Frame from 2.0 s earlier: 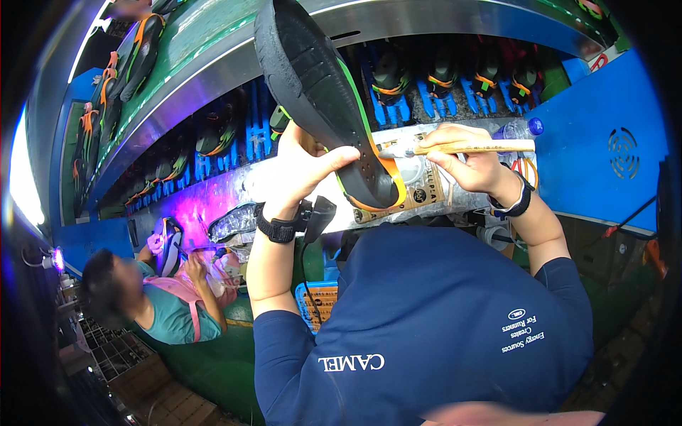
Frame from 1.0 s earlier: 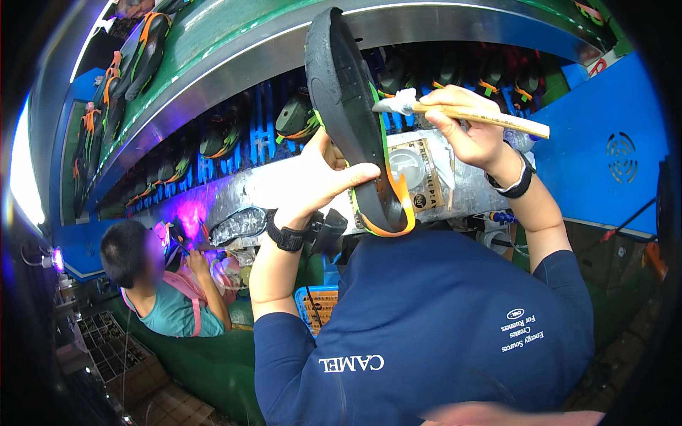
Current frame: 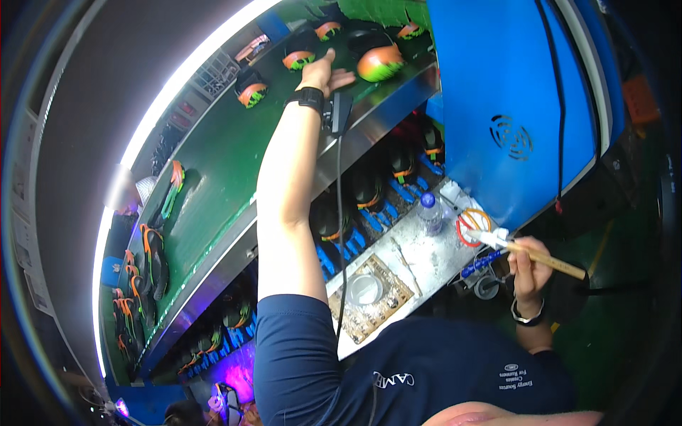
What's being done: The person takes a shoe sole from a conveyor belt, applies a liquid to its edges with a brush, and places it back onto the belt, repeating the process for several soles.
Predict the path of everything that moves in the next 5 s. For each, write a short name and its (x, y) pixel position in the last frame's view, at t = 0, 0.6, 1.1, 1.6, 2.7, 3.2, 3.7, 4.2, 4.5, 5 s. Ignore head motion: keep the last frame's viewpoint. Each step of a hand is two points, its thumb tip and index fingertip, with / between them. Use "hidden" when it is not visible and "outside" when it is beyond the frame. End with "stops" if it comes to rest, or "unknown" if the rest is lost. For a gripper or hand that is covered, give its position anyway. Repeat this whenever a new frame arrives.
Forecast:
wooden-handled brush: (527, 251) (482, 219) (465, 247) (450, 248) (401, 266) (376, 270) (366, 257) (325, 276) (326, 275) (336, 277)
black sole with orange and green trim: hidden hidden hidden hidden (229, 323) (302, 359) (305, 349) (303, 358) (301, 357) (299, 352)
left hand: (335, 54)/(341, 61) (167, 218)/(169, 224) (182, 238)/(180, 239) (162, 230)/(152, 212) (196, 313)/(233, 290) (288, 350)/(314, 340) (282, 329)/(309, 320) (281, 328)/(305, 320) (280, 326)/(303, 318) (276, 321)/(296, 308)
right hand: (521, 253)/(518, 242) (475, 219)/(472, 211) (456, 244)/(457, 238) (441, 249)/(438, 240) (387, 276)/(386, 273) (369, 280)/(370, 276) (351, 273)/(347, 267) (314, 286)/(309, 280) (315, 284)/(311, 278) (327, 287)/(322, 283)

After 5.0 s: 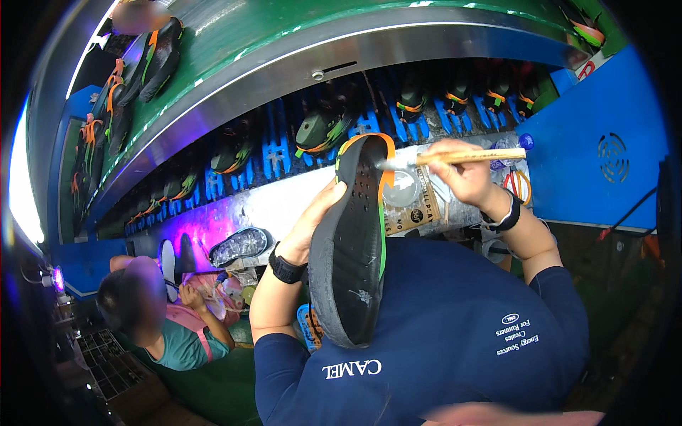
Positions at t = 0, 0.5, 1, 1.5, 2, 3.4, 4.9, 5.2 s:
wooden-handled brush: (453, 158) (451, 163) (454, 189) (451, 229) (492, 188) (526, 177) (421, 175) (437, 162)
black sole with orange and green trim: (351, 240) (350, 243) (347, 246) (341, 242) (316, 219) hidden hidden hidden
black sole with orange and green trim: (161, 59) (161, 59) (161, 59) (161, 59) (161, 59) (147, 49) (256, 244) (238, 197)
left hand: (343, 182)/(364, 174) (341, 186)/(358, 174) (342, 184)/(359, 166) (338, 175)/(353, 158) (281, 158)/(314, 140) (154, 63)/(119, 85) (227, 258)/(268, 223) (292, 240)/(270, 209)
right hand: (432, 164)/(427, 157) (432, 170)/(426, 161) (430, 201)/(422, 193) (427, 245)/(422, 234) (503, 194)/(488, 179) (529, 176)/(518, 169) (407, 187)/(409, 186) (420, 171)/(416, 168)

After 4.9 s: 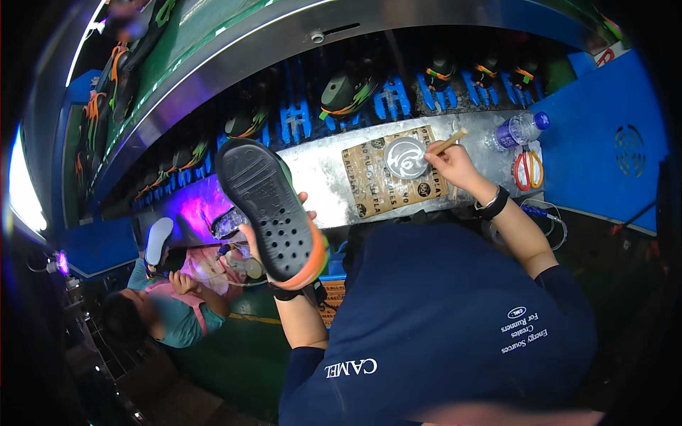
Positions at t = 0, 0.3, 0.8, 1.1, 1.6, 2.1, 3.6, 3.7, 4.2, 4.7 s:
wooden-handled brush: (442, 146) (464, 131) (458, 138) (453, 134) (461, 162) (452, 137) (440, 82) (450, 97) (596, 239) (584, 209)
black sole with orange and green trim: (271, 211) (254, 158) (284, 141) (287, 129) (294, 124) (289, 104) (336, 122) (337, 119) outside hidden
left hand: (238, 227)/(283, 188) (311, 207)/(287, 172) (350, 210)/(339, 183) (346, 215)/(332, 160) (336, 194)/(318, 162) (337, 187)/(312, 130) (357, 185)/(340, 135) (358, 178)/(336, 124) outside outside
right hand: (428, 157)/(429, 156) (447, 139)/(442, 136) (431, 152)/(426, 142) (424, 141)/(419, 132) (427, 173)/(423, 165) (424, 143)/(419, 136) (402, 79)/(400, 72) (414, 97)/(412, 90) (594, 236)/(595, 222) (581, 206)/(581, 195)

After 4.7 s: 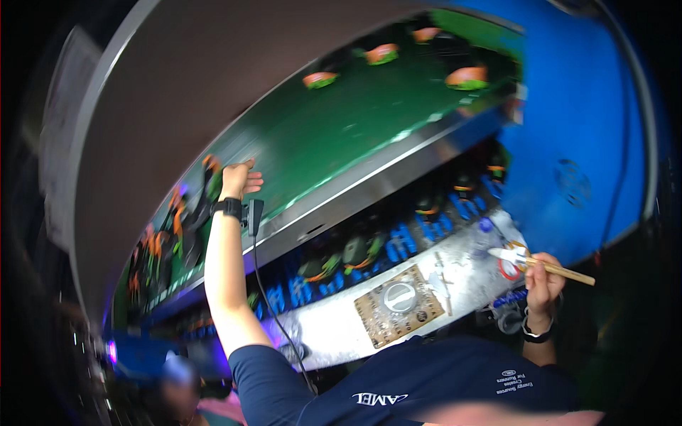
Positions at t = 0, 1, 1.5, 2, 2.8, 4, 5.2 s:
wooden-handled brush: (543, 265) (448, 244) (490, 271) (422, 278) (395, 278) (397, 267) (387, 315)
black sole with orange and green trim: hidden (227, 217) (241, 207) (276, 327) (333, 351) (333, 346) (328, 337)
left hand: (255, 159)/(254, 167) (224, 252)/(209, 216) (255, 183)/(237, 178) (250, 293)/(287, 285) (312, 319)/(341, 317) (319, 302)/(336, 302) (315, 293)/(331, 283)
right hand: (539, 266)/(537, 257) (444, 245)/(440, 237) (480, 272)/(477, 264) (413, 285)/(415, 284) (378, 286)/(376, 279) (382, 277)/(379, 272) (372, 325)/(368, 320)

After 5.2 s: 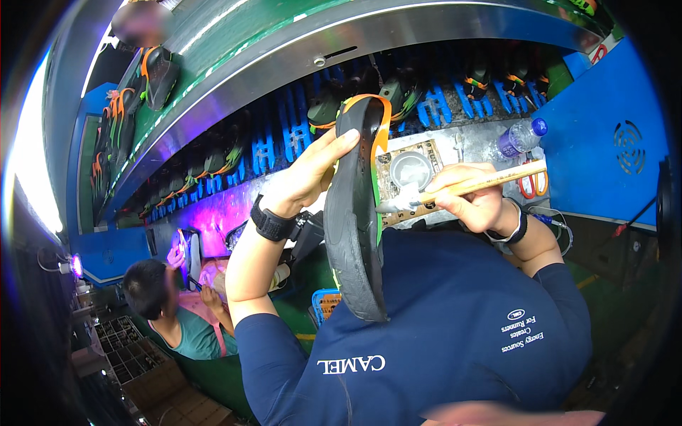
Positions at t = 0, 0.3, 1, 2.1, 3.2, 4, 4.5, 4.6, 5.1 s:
wooden-handled brush: (464, 187) (467, 206) (568, 218) (520, 142) (437, 162) (437, 158) (430, 171) (432, 178) (436, 165)
black sole with orange and green trim: (161, 78) (161, 78) (161, 78) (132, 86) (253, 209) (269, 144) (252, 140) (251, 138) (268, 121)
left hand: (355, 134)/(366, 129) (342, 130)/(354, 124) outside (96, 105)/(95, 107) (229, 230)/(255, 189) (326, 210)/(317, 180) (321, 200)/(310, 172) (320, 199)/(310, 173) (320, 196)/(300, 151)
right hand: (439, 198)/(431, 189) (450, 215)/(443, 210) (569, 213)/(563, 205) (520, 142)/(511, 133) (423, 169)/(425, 168) (414, 166)/(409, 156) (407, 176)/(403, 167) (410, 182)/(405, 174) (413, 171)/(409, 163)

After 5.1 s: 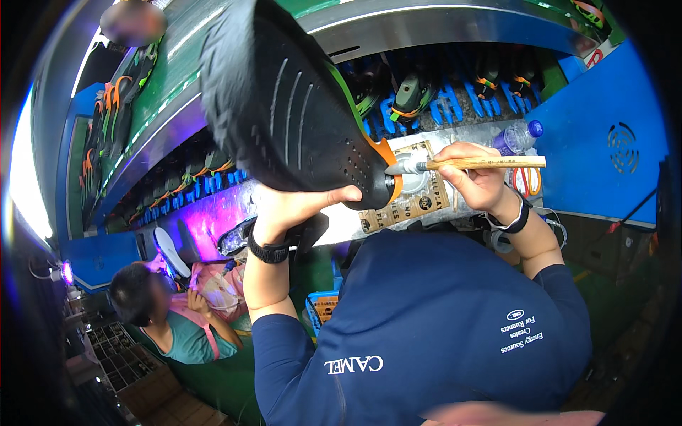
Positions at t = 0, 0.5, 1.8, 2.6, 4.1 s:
wooden-handled brush: (465, 163) (453, 164) (490, 152) (570, 235) (393, 168)
black sole with orange and green trim: (298, 112) (318, 118) (382, 131) hidden hidden
left hand: (352, 193)/(329, 146) (345, 161)/(326, 119) (388, 163)/(374, 122) outside (456, 173)/(451, 168)
right hand: (442, 169)/(439, 161) (422, 171)/(417, 165) (478, 153)/(474, 148) (576, 233)/(576, 224) (521, 175)/(523, 173)

